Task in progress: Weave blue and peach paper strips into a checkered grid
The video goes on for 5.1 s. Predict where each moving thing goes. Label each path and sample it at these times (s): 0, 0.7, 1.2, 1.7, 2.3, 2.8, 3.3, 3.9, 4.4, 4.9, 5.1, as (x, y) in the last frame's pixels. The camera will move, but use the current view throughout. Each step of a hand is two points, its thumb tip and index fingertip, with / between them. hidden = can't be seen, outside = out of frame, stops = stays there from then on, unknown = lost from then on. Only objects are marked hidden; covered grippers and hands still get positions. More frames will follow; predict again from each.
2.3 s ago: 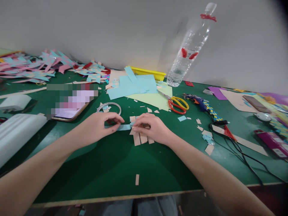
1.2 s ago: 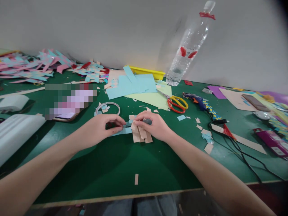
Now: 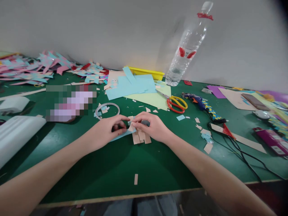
woven peach and blue paper grid: (140, 133) (137, 127) (137, 127) (137, 128) (136, 129) (131, 133) (129, 135) (128, 135) stops
long blue paper strip: (122, 135) (123, 134) (123, 132) (125, 131) (128, 131) (127, 132) (128, 134) (122, 131) hidden hidden hidden
left hand: (127, 129)/(129, 123) (124, 134)/(124, 122) (117, 139)/(118, 129) (121, 135)/(122, 129) (125, 134)/(126, 129) (130, 134)/(130, 130) (134, 136)/(133, 132) (130, 131)/(130, 126) (128, 131)/(129, 125) stops
right hand: (133, 124)/(132, 127) (141, 125)/(139, 112) (142, 142)/(136, 114) (141, 143)/(135, 116) (140, 143)/(133, 117) (135, 147)/(130, 119) (131, 149)/(128, 121) (135, 145)/(139, 135) (129, 151)/(135, 138) (128, 146)/(135, 137) (129, 143)/(133, 138)

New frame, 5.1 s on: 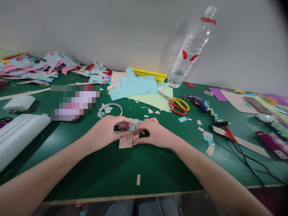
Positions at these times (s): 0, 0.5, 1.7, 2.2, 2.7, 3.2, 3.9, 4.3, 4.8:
woven peach and blue paper grid: (130, 136) (130, 136) (131, 136) (130, 132) (131, 132) (130, 133) (132, 133) (133, 132) (135, 130)
long blue paper strip: hidden hidden hidden (126, 134) (129, 133) (133, 134) (136, 133) (140, 131) (140, 126)
left hand: (131, 133)/(131, 127) (131, 132)/(131, 127) (132, 136)/(134, 136) (118, 125)/(109, 128) (120, 133)/(116, 132) (118, 133)/(115, 130) (122, 135)/(118, 132) (123, 131)/(120, 128) (125, 121)/(128, 119)
right hand: (132, 143)/(136, 138) (133, 138)/(136, 137) (135, 124)/(136, 130) (138, 131)/(138, 116) (136, 150)/(132, 120) (136, 150)/(132, 122) (136, 150)/(131, 122) (135, 149)/(132, 122) (139, 126)/(137, 127)

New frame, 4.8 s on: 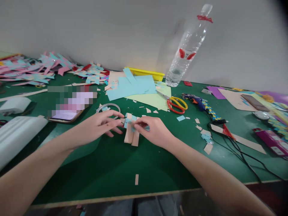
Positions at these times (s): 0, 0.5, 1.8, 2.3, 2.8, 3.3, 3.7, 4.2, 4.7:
woven peach and blue paper grid: (132, 130) (138, 124) (133, 136) (132, 137) (131, 137) (130, 138) stops
long blue paper strip: (137, 126) (137, 121) (138, 139) (137, 140) (137, 141) (136, 141) (136, 144) stops
left hand: (122, 121)/(125, 119) (128, 133)/(134, 126) (128, 129)/(128, 125) (129, 145)/(129, 124) (126, 145)/(130, 122) (128, 142)/(131, 127) (126, 134)/(126, 135) (126, 141)/(126, 137) (126, 142)/(125, 137)
right hand: (136, 125)/(134, 127) (138, 116)/(135, 123) (140, 123)/(136, 115) (134, 136)/(135, 124) (135, 141)/(134, 125) (134, 132)/(132, 127) (129, 143)/(131, 129) (128, 152)/(131, 129) (128, 148)/(131, 130)

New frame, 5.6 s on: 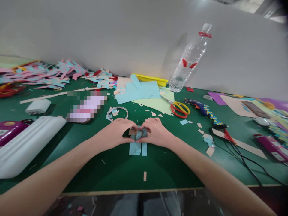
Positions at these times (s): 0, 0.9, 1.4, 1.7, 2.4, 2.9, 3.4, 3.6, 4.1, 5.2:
woven peach and blue paper grid: (138, 142) (139, 140) (140, 140) (140, 139) (142, 137) (141, 137) (141, 135) stops
long blue paper strip: (144, 145) (145, 143) (145, 143) (145, 143) (146, 140) (145, 141) (144, 138) stops
short blue paper strip: (138, 142) (139, 140) (139, 138) (139, 137) (138, 130) (139, 127) (140, 122) (140, 122) (142, 118) (143, 120)
left hand: (136, 141)/(136, 131) (135, 140)/(134, 132) (139, 134)/(137, 126) (138, 130)/(138, 121) (139, 129)/(137, 116) (139, 127)/(136, 115) (138, 131)/(135, 129) (139, 131)/(138, 131) stops
right hand: (136, 144)/(142, 133) (138, 138)/(143, 132) (138, 135)/(143, 132) (138, 132)/(144, 132) (141, 121)/(146, 126) (140, 127)/(141, 128) (142, 120)/(143, 125) (143, 119)/(144, 123) (145, 115)/(146, 120) (144, 118)/(147, 122)

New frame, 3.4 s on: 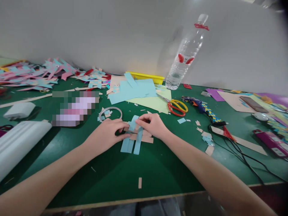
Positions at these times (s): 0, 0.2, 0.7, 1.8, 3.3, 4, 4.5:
left hand: (131, 133)/(129, 130) (132, 134)/(132, 133) (133, 134)/(133, 133) (132, 134)/(133, 134) (129, 134)/(127, 137) (131, 135)/(132, 134) (130, 135)/(132, 134)
right hand: (135, 121)/(137, 126) (137, 120)/(138, 124) (139, 115)/(140, 120) (138, 118)/(142, 122) (136, 128)/(129, 126) (142, 116)/(142, 119) (143, 115)/(141, 118)

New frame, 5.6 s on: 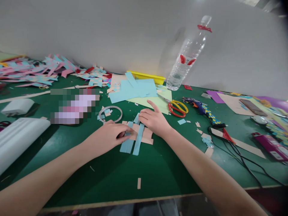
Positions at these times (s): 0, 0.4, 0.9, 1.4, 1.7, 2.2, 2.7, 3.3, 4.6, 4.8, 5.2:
right hand: (143, 116)/(140, 121) (143, 118)/(138, 122) (143, 121)/(138, 125) (142, 120)/(137, 124) (142, 120)/(134, 121) (140, 119)/(138, 122) (141, 118)/(139, 122) (140, 122)/(135, 125) (134, 127)/(133, 124) (134, 126)/(133, 124) (135, 125)/(134, 124)

